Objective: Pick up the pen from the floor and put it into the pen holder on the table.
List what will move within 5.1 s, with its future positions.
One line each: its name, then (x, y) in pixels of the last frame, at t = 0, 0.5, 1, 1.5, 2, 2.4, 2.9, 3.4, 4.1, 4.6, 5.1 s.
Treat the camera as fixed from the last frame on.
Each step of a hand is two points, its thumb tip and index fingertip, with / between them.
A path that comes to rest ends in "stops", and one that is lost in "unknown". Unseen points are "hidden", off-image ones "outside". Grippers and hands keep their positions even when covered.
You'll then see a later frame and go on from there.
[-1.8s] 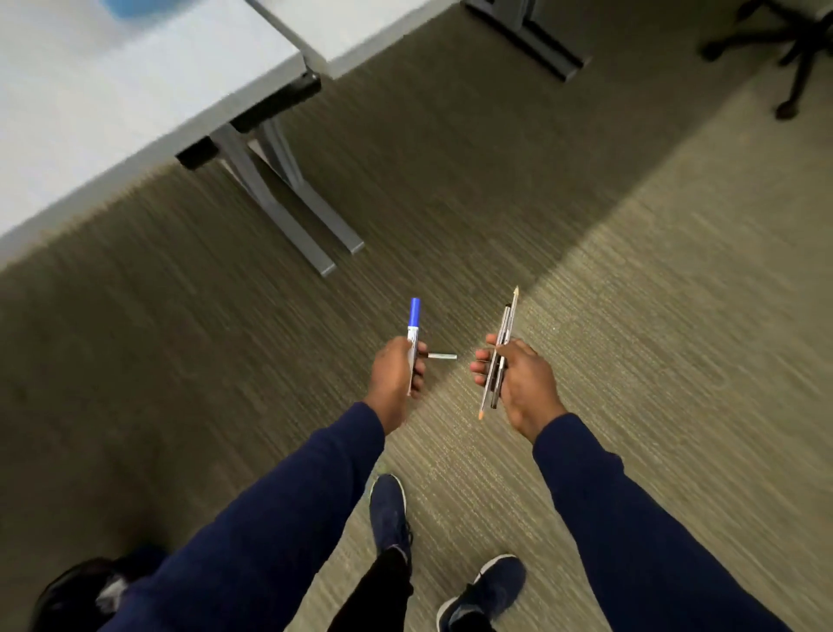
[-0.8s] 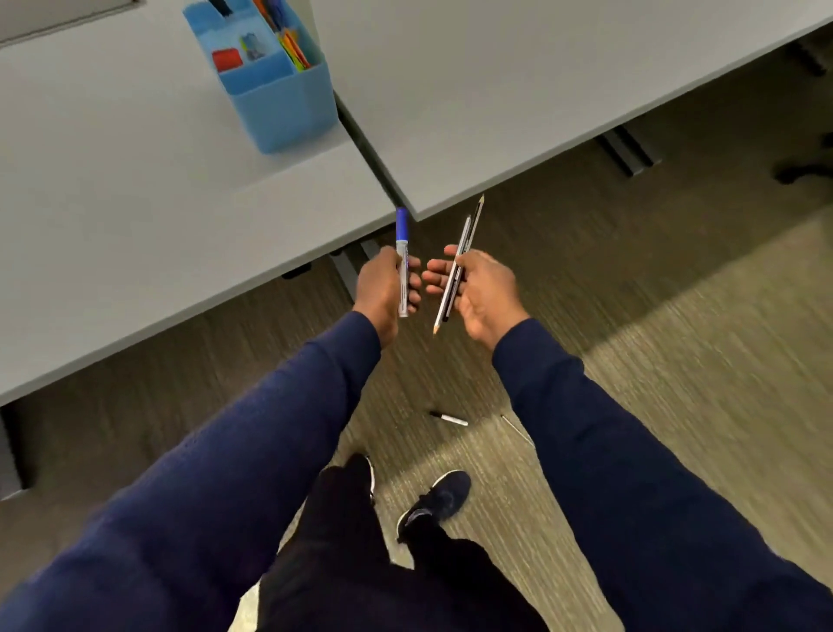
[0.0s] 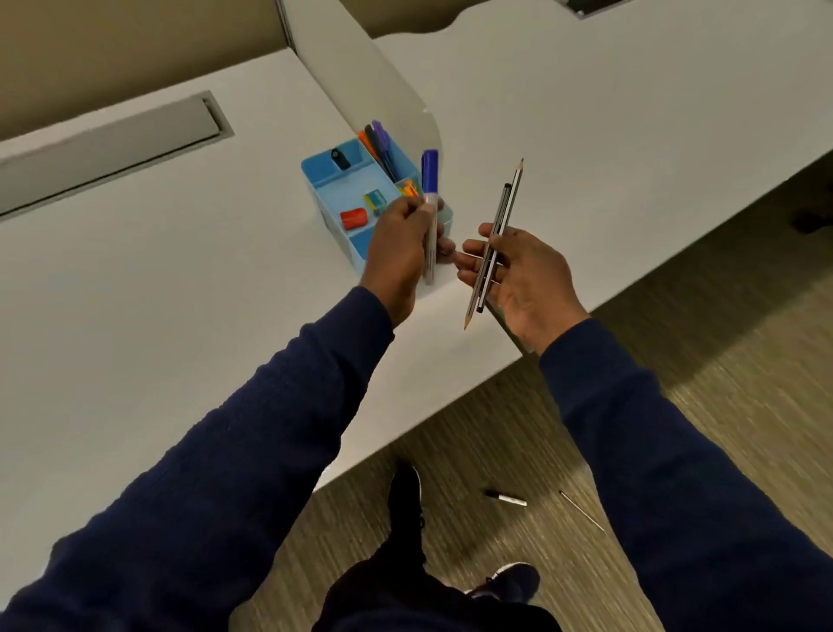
white marker with blue cap: (429, 215) (403, 176) (413, 203) (410, 197) (406, 210) (403, 220) stops
black and silver striped pencil: (487, 257) (476, 232) (462, 219) (452, 209) (436, 162) (341, 138) (317, 149) (301, 147) (285, 140) (296, 156) (300, 158)
black and silver striped pencil: (501, 235) (489, 209) (473, 197) (465, 186) (450, 145) (456, 117) (424, 98) (374, 96) (304, 111) (302, 147) (293, 149)
left hand: (423, 205)/(439, 206) (404, 177)/(399, 165) (412, 207)/(402, 200) (410, 193)/(409, 172) (410, 210)/(408, 190) (309, 131)/(308, 130) (279, 100)/(280, 108) (264, 94)/(277, 92) (262, 111)/(269, 110) (284, 134)/(285, 134) (280, 119)/(243, 108)
right hand: (493, 243)/(481, 233) (484, 217)/(470, 209) (471, 204)/(458, 196) (461, 192)/(448, 185) (445, 149)/(433, 142) (451, 135)/(439, 123) (420, 128)/(408, 121) (371, 111)/(369, 106) (308, 114)/(304, 113) (316, 140)/(316, 148) (330, 120)/(333, 124)

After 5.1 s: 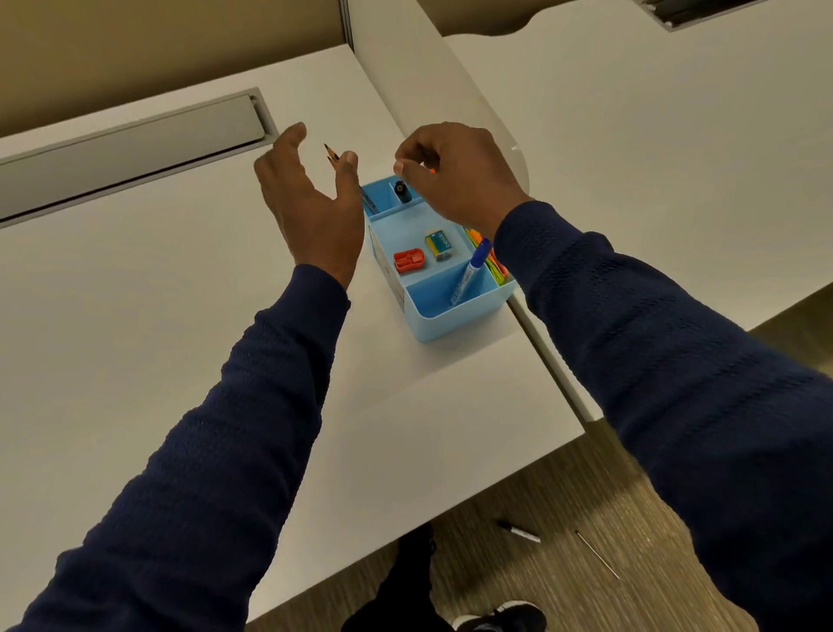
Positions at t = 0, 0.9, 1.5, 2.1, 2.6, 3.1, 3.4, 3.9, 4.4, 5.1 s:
white marker with black cap: (519, 530) (519, 530) (519, 530) (519, 530) (525, 534) (549, 548) (611, 567) outside outside (530, 334)
unsharpened dark striped pencil: (597, 554) (597, 554) (597, 554) (597, 554) (597, 555) (593, 560) (631, 589) outside outside (632, 366)
left hand: (347, 153)/(304, 134) (744, 441)/(728, 397) outside/(693, 605) (534, 566)/(535, 552) (517, 535)/(521, 529) (549, 555)/(548, 551) (608, 565)/(604, 562) (708, 629)/(706, 625) outside (534, 301)/(499, 274)
right hand: (403, 156)/(404, 157) (750, 457)/(752, 423) outside (595, 595)/(599, 587) (599, 561)/(598, 552) (594, 564)/(594, 562) (635, 586)/(629, 576) outside outside (622, 382)/(620, 367)

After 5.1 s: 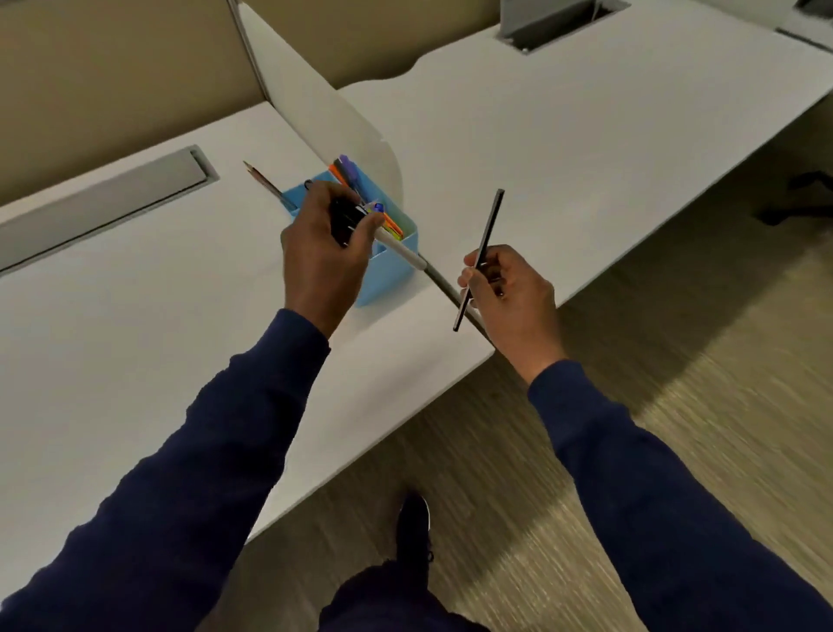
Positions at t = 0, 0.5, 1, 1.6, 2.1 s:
white marker with black cap: (385, 237) (359, 212) (359, 234) stops
unsharpened dark striped pencil: (479, 261) (434, 208) (394, 203) (239, 111) (252, 172)
left hand: (379, 211)/(356, 201) (370, 197)/(353, 190) (372, 162)/(364, 157) (203, 73)/(202, 85) (232, 157)/(232, 158)
right hand: (470, 270)/(470, 262) (428, 215)/(427, 211) (393, 211)/(390, 206) (333, 248)/(352, 194) (338, 258)/(353, 208)

